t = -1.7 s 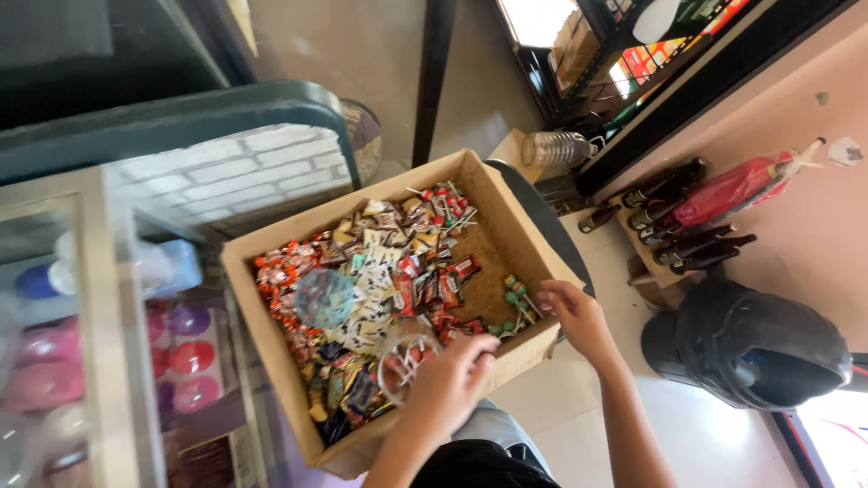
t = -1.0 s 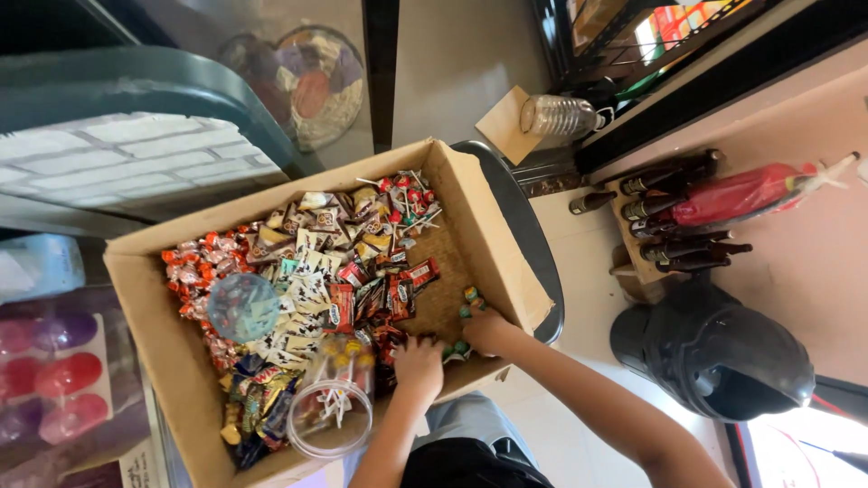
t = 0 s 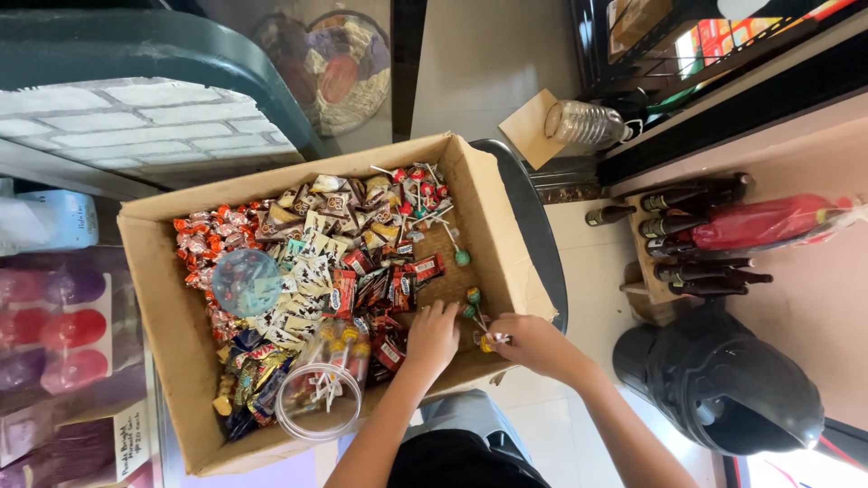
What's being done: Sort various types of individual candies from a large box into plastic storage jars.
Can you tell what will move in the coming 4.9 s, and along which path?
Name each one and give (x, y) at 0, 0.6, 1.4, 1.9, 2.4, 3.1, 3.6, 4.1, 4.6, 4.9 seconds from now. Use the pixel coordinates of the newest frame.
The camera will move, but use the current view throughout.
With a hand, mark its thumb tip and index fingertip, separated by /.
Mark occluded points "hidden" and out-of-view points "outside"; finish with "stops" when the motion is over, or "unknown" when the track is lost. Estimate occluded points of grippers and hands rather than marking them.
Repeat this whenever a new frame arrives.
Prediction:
yellow lollipop: (486, 344) (476, 353) (332, 377) (318, 362) hidden hidden hidden hidden hidden hidden
green lollipop: hidden hidden (414, 355) (315, 400) (325, 392) (337, 384) (337, 384) hidden hidden hidden
green lollipop: hidden hidden hidden (460, 323) (460, 323) (460, 323) (460, 323) (477, 313) (485, 337) (510, 334)
left hand: (455, 329)/(454, 309) (477, 346)/(473, 336) (320, 396)/(331, 385) (314, 383)/(317, 369) (328, 363)/(331, 364) (275, 405)/(287, 378) (429, 412)/(434, 395) (462, 338)/(461, 329) (461, 331)/(460, 329) (476, 322)/(460, 308)
right hand: (494, 345)/(493, 341) (481, 342)/(477, 333) (454, 355)/(449, 329) (342, 414)/(332, 398) (334, 391)/(339, 386) (420, 402)/(416, 377) (472, 343)/(469, 330) (489, 333)/(488, 333) (513, 345)/(515, 346) (537, 355)/(538, 357)

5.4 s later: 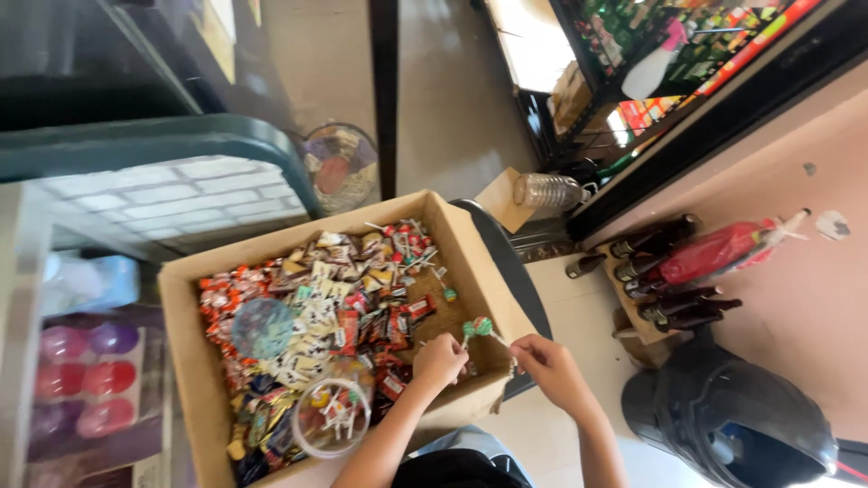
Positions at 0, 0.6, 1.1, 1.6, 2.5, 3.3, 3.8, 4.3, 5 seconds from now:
green lollipop: (483, 327) (347, 392) (333, 393) hidden hidden hidden hidden hidden hidden
green lollipop: (468, 331) (314, 423) hidden hidden hidden hidden hidden hidden hidden
green lollipop: (449, 294) (449, 294) (449, 294) (449, 294) (449, 294) (445, 316) (442, 334) (428, 346) (326, 395)
green lollipop: hidden hidden (428, 366) (428, 366) (428, 366) hidden hidden (403, 402) (318, 392)
left hand: (464, 356)/(457, 358) (305, 416)/(307, 409) (333, 402)/(333, 401) (354, 398)/(353, 405) (405, 374)/(402, 362) (437, 351)/(438, 345) (440, 348)/(439, 342) (394, 394)/(387, 390) (310, 428)/(310, 420)
right hand: (513, 352)/(510, 356) (390, 389)/(389, 382) (352, 399)/(352, 397) (351, 403)/(355, 396) (455, 318)/(449, 308) (450, 305)/(442, 292) (462, 308)/(451, 303) (462, 328)/(451, 320) (338, 426)/(337, 417)

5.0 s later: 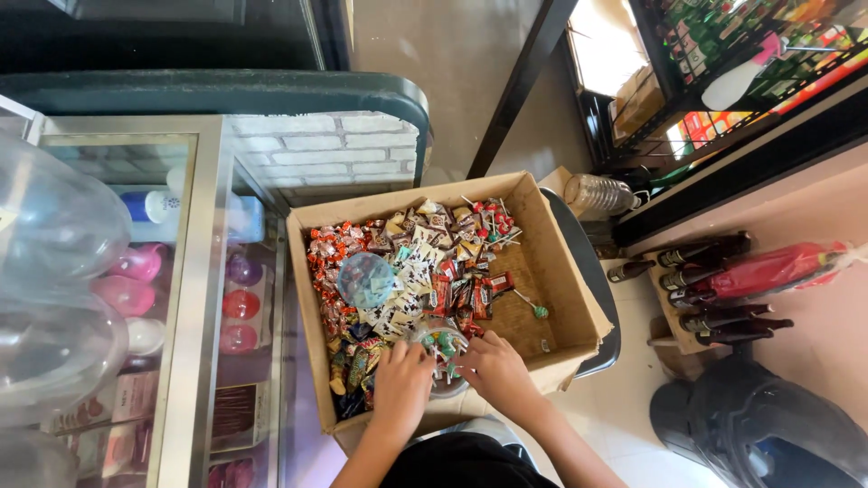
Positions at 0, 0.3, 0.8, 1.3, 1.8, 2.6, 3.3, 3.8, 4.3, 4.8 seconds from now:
green lollipop: (540, 310) (540, 310) (540, 310) (530, 299) (525, 303) (441, 350) hidden hidden hidden hidden
left hand: (429, 372)/(429, 365) (433, 373)/(429, 370) (435, 378)/(433, 370) (532, 355)/(526, 345) (530, 315)/(528, 305) (415, 316)/(416, 308) (414, 327)/(419, 317) (420, 313)/(423, 305) (411, 323)/(411, 317) (419, 316)/(417, 308)
right hand: (460, 372)/(457, 364) (458, 374)/(461, 376) (495, 335)/(488, 325) (527, 308)/(532, 289) (523, 304)/(526, 303) (467, 347)/(460, 338) unknown

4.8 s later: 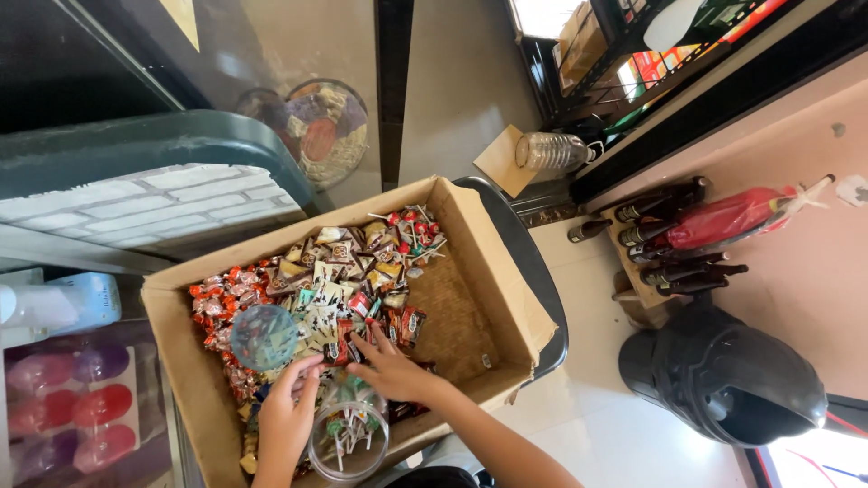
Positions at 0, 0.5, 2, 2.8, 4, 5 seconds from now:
small clear plastic jar: (349, 431) (349, 431) (349, 431) (349, 431) outside outside
light blue jar lid: (264, 336) (264, 336) (258, 328) (295, 468) outside hidden
pile of red wrapped candies: (388, 329) (404, 335) (397, 346) stops
left hand: (317, 370)/(318, 357) (325, 392)/(327, 379) (287, 441)/(284, 427) (296, 406)/(299, 395) (200, 434)/(269, 385) outside/(175, 409)
right hand: (352, 368)/(355, 332) (439, 369)/(450, 355) (284, 355)/(245, 295) (348, 478)/(281, 430) outside/(209, 458) outside

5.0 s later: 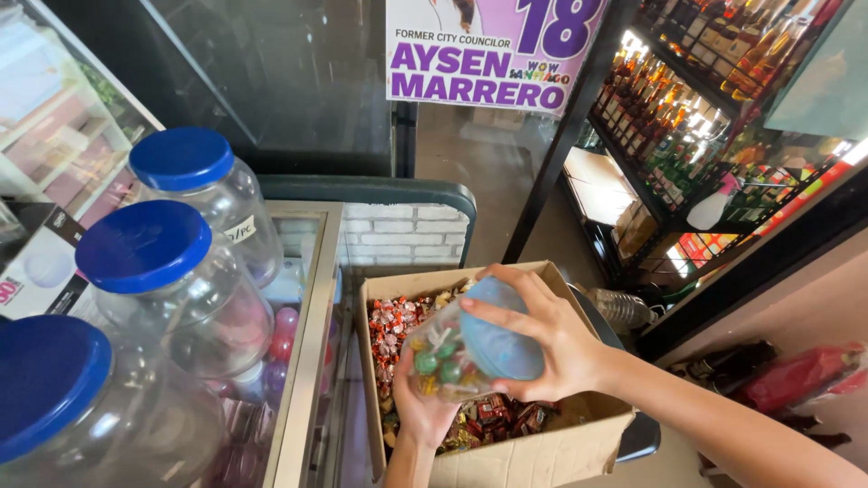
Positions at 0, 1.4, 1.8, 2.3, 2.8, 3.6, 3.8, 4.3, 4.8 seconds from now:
small clear plastic jar: (458, 352) (396, 212) (275, 203) (247, 200) (267, 190) stops
light blue jar lid: (502, 329) (395, 172) (260, 165) (226, 160) (250, 152) stops
bunch of red lollipops: (512, 299) (512, 299) (512, 299) (512, 299) (512, 299) (516, 303) (519, 303) (510, 312) (552, 387)
left hand: (407, 350)/(441, 322) (371, 392)/(374, 369) (365, 432)/(366, 416) (389, 417)/(393, 404) (406, 394)/(414, 382) (519, 356)/(513, 319) (501, 352)/(501, 315) (488, 339)/(488, 318) (490, 343)/(488, 313)
right hand: (495, 389)/(468, 306) (389, 230)/(414, 188) (267, 222)/(298, 173) (288, 231)/(297, 207) (336, 248)/(323, 235) (531, 330)/(525, 308) (523, 334)/(515, 295) (511, 338)/(499, 300) (567, 401)/(547, 390)

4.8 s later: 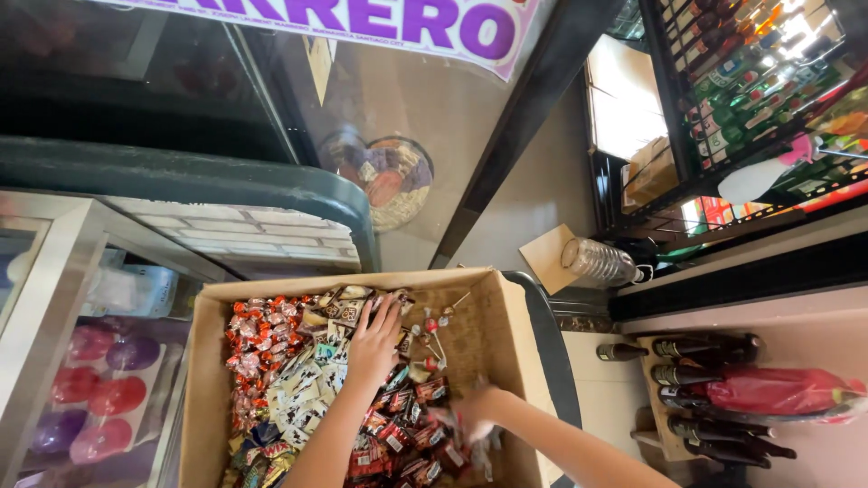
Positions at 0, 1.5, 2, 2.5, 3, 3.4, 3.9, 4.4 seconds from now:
bunch of red lollipops: (454, 427) (463, 445) (452, 477) outside hidden hidden hidden hidden
pile of red wrapped candies: (403, 427) (412, 393) (386, 435) outside stops
left hand: (393, 358)/(397, 319) (432, 421)/(440, 408) (407, 478)/(411, 453) outside outside outside outside outside
right hand: (471, 442)/(457, 413) (474, 480)/(460, 434) outside/(465, 475) outside unknown

